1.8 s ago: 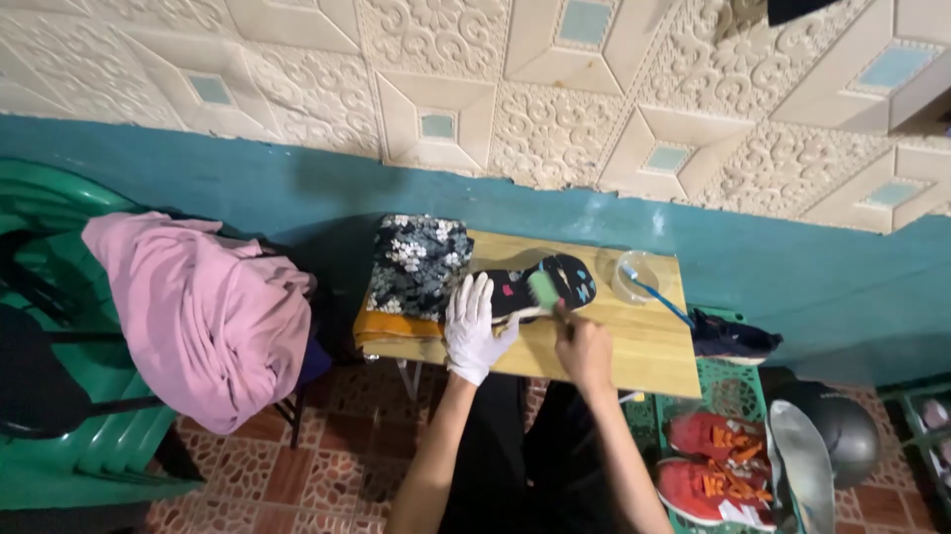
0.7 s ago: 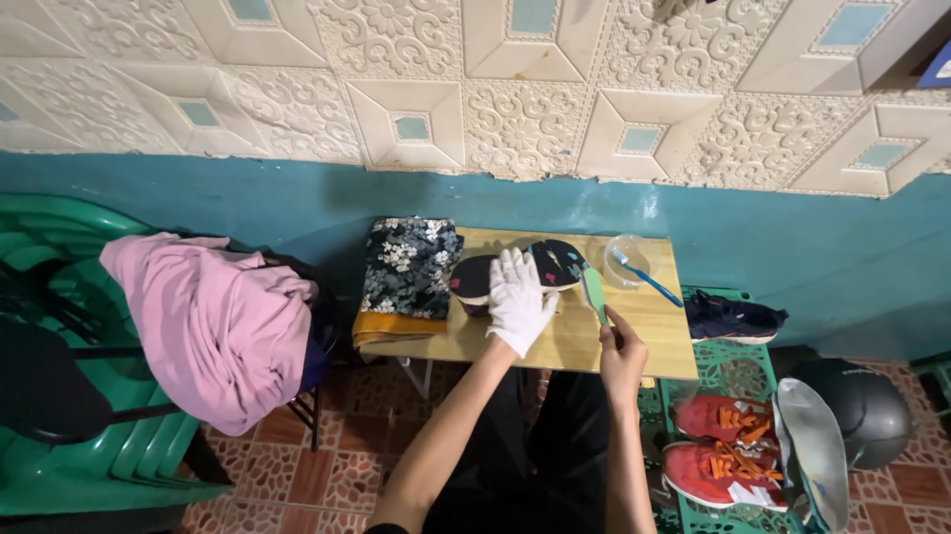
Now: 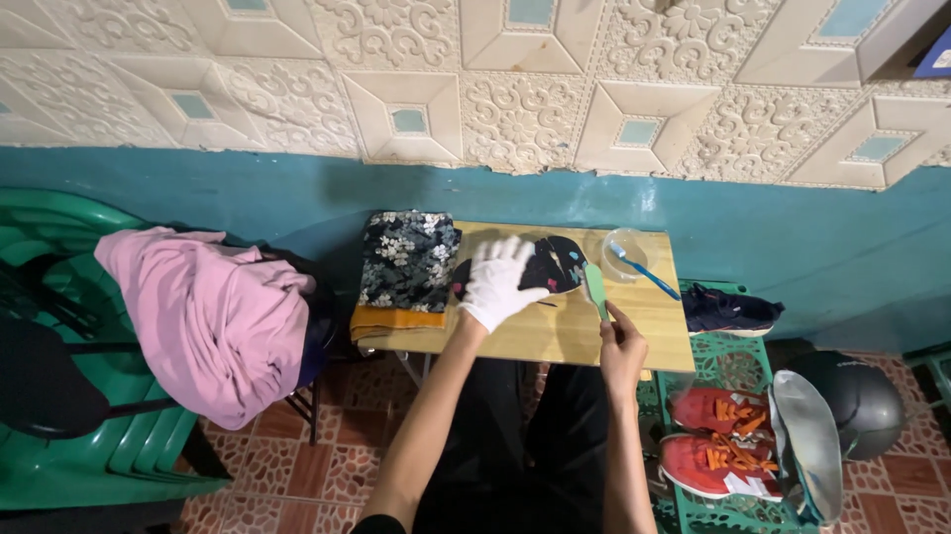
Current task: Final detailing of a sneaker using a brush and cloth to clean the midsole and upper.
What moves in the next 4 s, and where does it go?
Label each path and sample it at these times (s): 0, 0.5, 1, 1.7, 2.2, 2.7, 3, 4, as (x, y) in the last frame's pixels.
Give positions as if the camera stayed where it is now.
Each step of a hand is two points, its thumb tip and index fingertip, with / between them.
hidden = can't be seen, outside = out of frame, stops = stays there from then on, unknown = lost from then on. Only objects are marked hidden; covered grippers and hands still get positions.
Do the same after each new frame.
navy sneaker with white midsole: (519, 270) (516, 279) (517, 281) (516, 279) (516, 300) (513, 287) stops
green scrub brush: (597, 292) (553, 265) (554, 284) (554, 287) (591, 267) (582, 248) (497, 276) (493, 285)
left hand: (548, 297)/(530, 246) (542, 307)/(518, 252) (544, 310)/(517, 253) (541, 309)/(516, 251) (533, 281)/(517, 275) (513, 292)/(476, 261) (510, 300)/(473, 268) (504, 303)/(452, 262)
right hand: (606, 323)/(609, 303) (562, 291)/(560, 271) (562, 312)/(561, 292) (561, 312)/(559, 293) (597, 300)/(599, 278) (581, 274)/(583, 252) (517, 305)/(506, 281) (508, 324)/(502, 292)

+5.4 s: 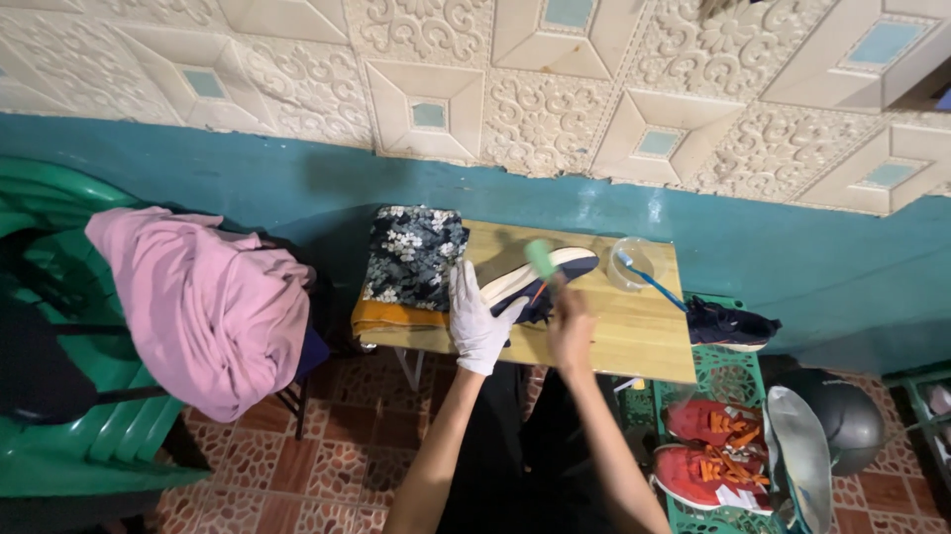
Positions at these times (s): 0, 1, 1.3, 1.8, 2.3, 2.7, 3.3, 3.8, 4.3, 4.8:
navy sneaker with white midsole: (532, 288) (529, 284) (526, 274) (519, 280) stops
green scrub brush: (545, 268) (615, 283) (615, 283) (614, 286) (579, 293) (579, 298) (562, 328) stops
left hand: (528, 302)/(468, 260) (534, 307)/(549, 277) (518, 315)/(536, 257) (516, 281)/(505, 256) (511, 248)/(520, 243) (505, 233)/(509, 230) (513, 238)/(518, 237) (536, 235)/(544, 228) (532, 266)/(530, 234) (521, 250)/(524, 244)
right hand: (557, 302)/(550, 279) (613, 309)/(618, 289) (611, 309)/(615, 289) (610, 309)/(614, 289) (577, 314)/(583, 293) (568, 312)/(570, 292) (546, 262)/(540, 259) (520, 255)/(520, 256) (539, 240)/(533, 240) (539, 248)/(543, 230)

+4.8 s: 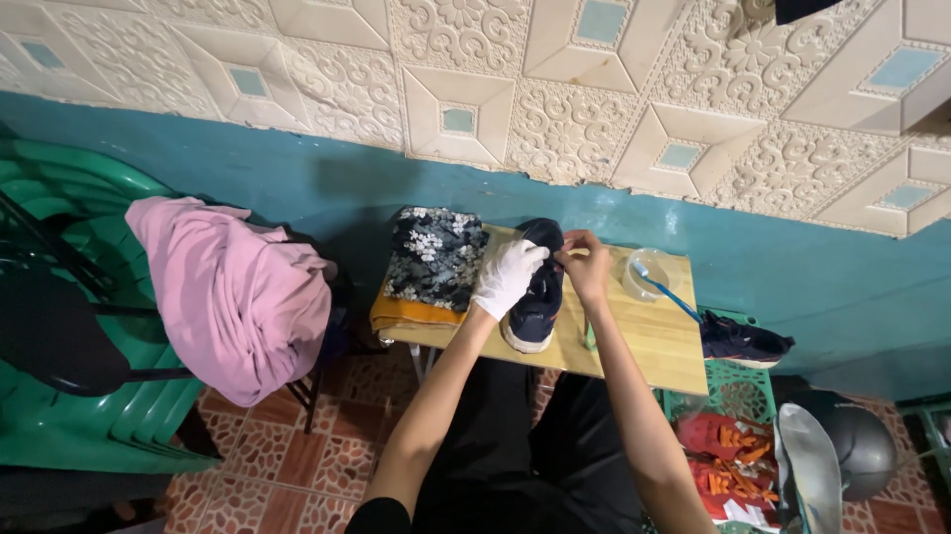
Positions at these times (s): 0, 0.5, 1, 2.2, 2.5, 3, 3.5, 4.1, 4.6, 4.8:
left hand: (544, 255)/(547, 249) (538, 249)/(539, 248) (543, 250)/(543, 257) (548, 253)/(547, 259) (543, 250)/(543, 253) (541, 251)/(541, 257) (540, 261)/(544, 257) (498, 264)/(502, 267) (487, 262)/(491, 253) (526, 267)/(531, 264)
right hand: (560, 254)/(565, 237) (559, 262)/(554, 252) (546, 267)/(545, 245) (552, 266)/(549, 254) (545, 267)/(547, 249) (543, 264)/(549, 248) (551, 254)/(562, 255) (576, 277)/(585, 280) (594, 283)/(607, 262) (577, 277)/(571, 268)

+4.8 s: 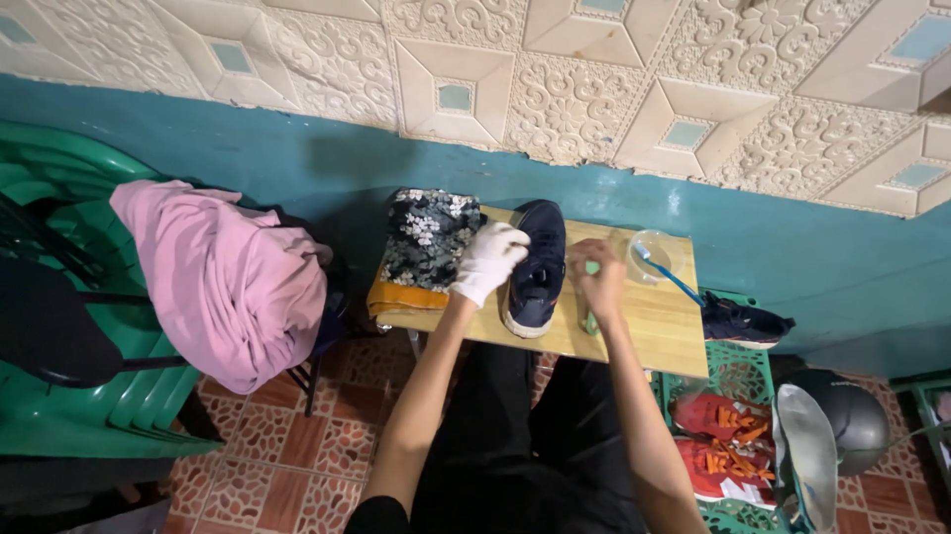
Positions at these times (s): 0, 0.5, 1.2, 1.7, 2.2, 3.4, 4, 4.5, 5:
left hand: (522, 249)/(528, 245) (547, 269)/(547, 260) (535, 248)/(539, 243) (532, 253)/(537, 246) (516, 255)/(519, 258) (551, 248)/(553, 237) (547, 251)/(549, 239) (549, 241)/(551, 239) (548, 240)/(547, 237)
right hand: (574, 259)/(568, 250) (554, 270)/(555, 263) (566, 264)/(561, 256) (562, 266)/(562, 259) (571, 272)/(569, 267) (549, 249)/(556, 236) (556, 241)/(556, 240) (549, 251)/(549, 245) (553, 248)/(552, 246)

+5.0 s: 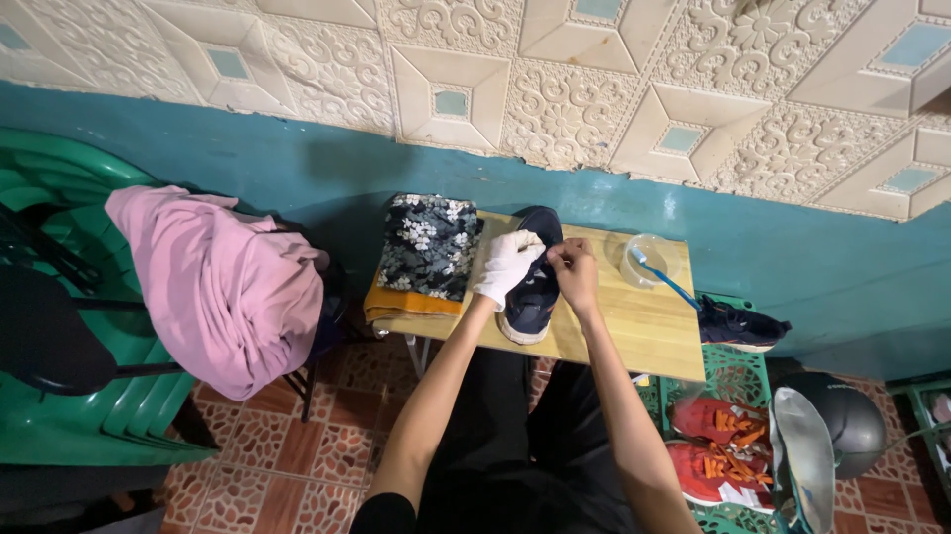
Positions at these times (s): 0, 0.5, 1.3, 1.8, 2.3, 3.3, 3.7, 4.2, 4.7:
left hand: (546, 245)/(545, 242) (542, 243)/(544, 238) (541, 241)/(542, 239) (540, 242)/(542, 239) (516, 248)/(528, 248) (552, 275)/(535, 266) (527, 256)/(525, 260) (536, 263)/(534, 268) (530, 259)/(525, 258)
right hand: (551, 252)/(550, 251) (547, 260)/(550, 249) (546, 258)/(547, 252) (548, 256)/(550, 253) (555, 275)/(558, 272) (547, 255)/(538, 247) (554, 258)/(554, 258) (549, 254)/(549, 248) (554, 243)/(550, 235)

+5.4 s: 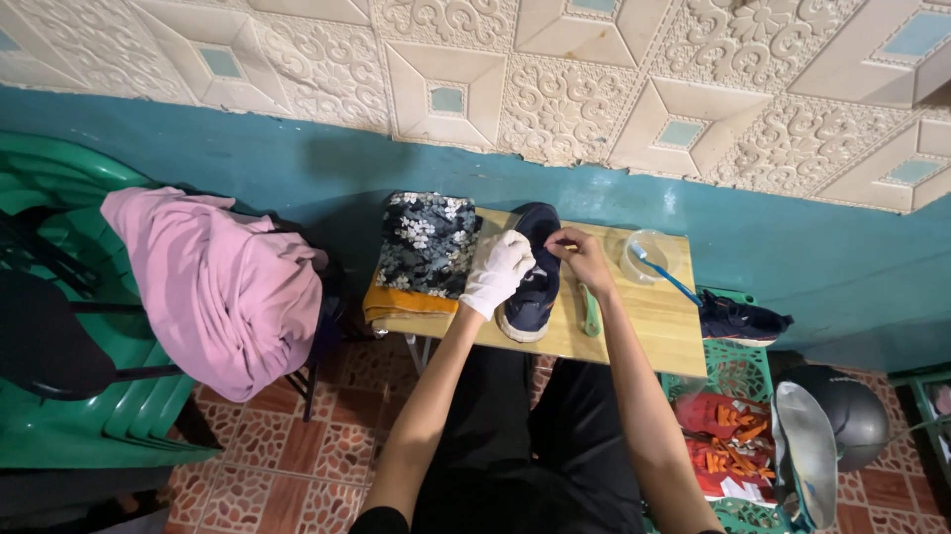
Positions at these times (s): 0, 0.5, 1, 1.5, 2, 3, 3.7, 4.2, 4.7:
left hand: (532, 257)/(528, 259) (533, 257)/(527, 258) (515, 243)/(517, 247) (507, 261)/(508, 266) (511, 247)/(518, 245) (537, 258)/(534, 260) (522, 245)/(521, 251) (531, 265)/(528, 257) (526, 255)/(524, 261)
right hand: (545, 245)/(544, 238) (549, 252)/(550, 247) (552, 260)/(552, 255) (557, 262)/(558, 260) (567, 249)/(563, 249) (553, 262)/(555, 254) (556, 266)/(557, 259) (548, 263)/(550, 251) (557, 257)/(558, 251)

